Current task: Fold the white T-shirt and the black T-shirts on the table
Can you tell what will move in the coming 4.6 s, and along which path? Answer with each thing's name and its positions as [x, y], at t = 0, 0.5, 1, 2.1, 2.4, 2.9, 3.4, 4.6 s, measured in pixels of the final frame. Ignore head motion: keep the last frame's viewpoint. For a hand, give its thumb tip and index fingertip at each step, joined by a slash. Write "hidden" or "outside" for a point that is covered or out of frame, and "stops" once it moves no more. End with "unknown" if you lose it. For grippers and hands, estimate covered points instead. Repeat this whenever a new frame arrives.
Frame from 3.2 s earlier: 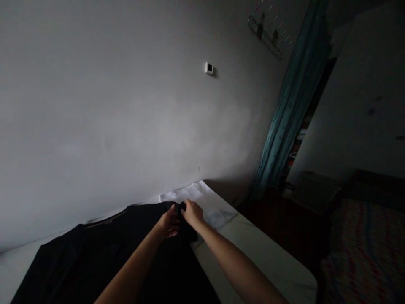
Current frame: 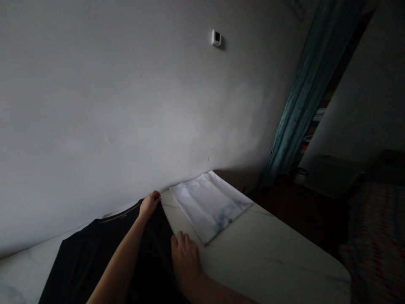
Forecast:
black T-shirt: [114, 266] [123, 269] [126, 272] [124, 300] [127, 302] outside outside outside
left hand: [160, 199]/[160, 196] [151, 202]/[153, 197] [152, 205]/[158, 201] [120, 243]/[116, 250] [111, 250]/[110, 250] [148, 240]/[154, 227] [150, 241]/[158, 226] outside
right hand: [179, 249]/[172, 238] [150, 231]/[156, 215] [152, 230]/[154, 217] [152, 249]/[150, 234] [148, 251]/[151, 233] [150, 252]/[152, 232] outside/[162, 288] outside

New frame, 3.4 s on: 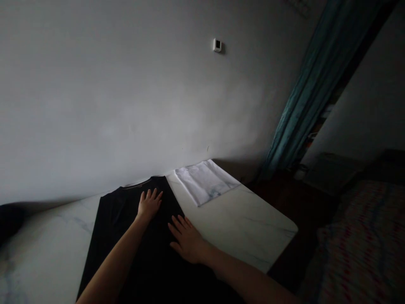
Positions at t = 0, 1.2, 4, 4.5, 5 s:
black T-shirt: [144, 241] [144, 251] [138, 217] stops
left hand: [160, 202]/[165, 194] [170, 272]/[176, 250] unknown
right hand: [169, 244]/[168, 225] [191, 239]/[195, 237] [152, 189]/[156, 183] [150, 187]/[155, 179] [160, 207]/[162, 196]

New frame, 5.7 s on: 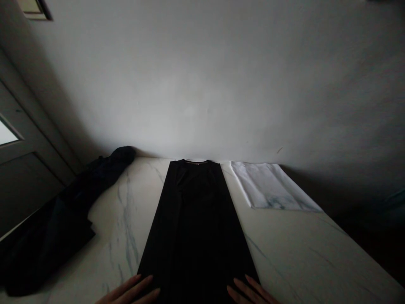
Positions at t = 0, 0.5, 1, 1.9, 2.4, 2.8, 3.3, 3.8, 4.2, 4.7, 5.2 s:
black T-shirt: [196, 224] [195, 213] [194, 199] [196, 184] [194, 184] stops

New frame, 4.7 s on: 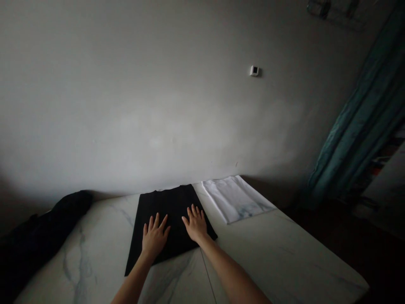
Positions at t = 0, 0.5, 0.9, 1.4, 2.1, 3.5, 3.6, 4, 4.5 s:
left hand: [168, 227]/[166, 215] [159, 257]/[156, 237] [122, 271]/[120, 263] [131, 263]/[127, 270] [133, 262]/[129, 274] [107, 287]/[138, 274] [103, 291]/[135, 276] [152, 230]/[158, 217] [158, 205]/[161, 196]
right hand: [183, 216]/[188, 208] [196, 233]/[200, 219] [220, 226]/[217, 225] [217, 233]/[216, 237] [215, 231]/[220, 239] [223, 253]/[203, 244] [227, 253]/[206, 244] [189, 218]/[187, 208] [181, 193]/[182, 187]

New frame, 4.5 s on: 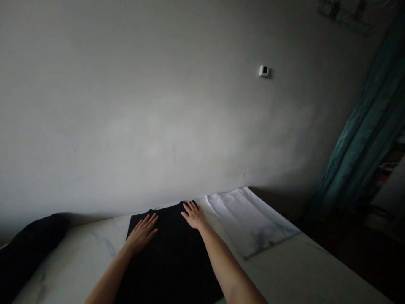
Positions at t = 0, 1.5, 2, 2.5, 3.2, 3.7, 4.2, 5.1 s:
black T-shirt: [170, 252] [206, 238] [318, 243] [271, 218] [245, 226] [247, 224] [248, 226] [253, 218]
right hand: [182, 213]/[184, 204] [254, 198]/[249, 203] [347, 194]/[333, 196] [278, 181]/[274, 183] [247, 188]/[246, 189] unknown

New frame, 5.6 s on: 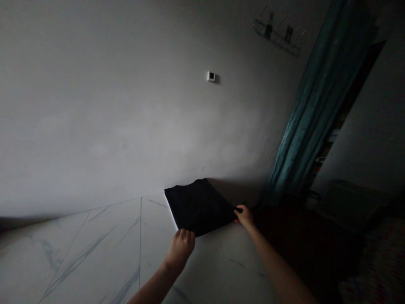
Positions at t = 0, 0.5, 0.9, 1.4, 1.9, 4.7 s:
left hand: [187, 240]/[192, 240] [201, 216]/[203, 206] [198, 220]/[197, 208] [183, 199]/[186, 192] [192, 205]/[191, 197] outside
right hand: [233, 208]/[234, 208] [204, 209]/[201, 202] [198, 213]/[197, 204] [192, 191]/[194, 186] [197, 194]/[198, 191] outside

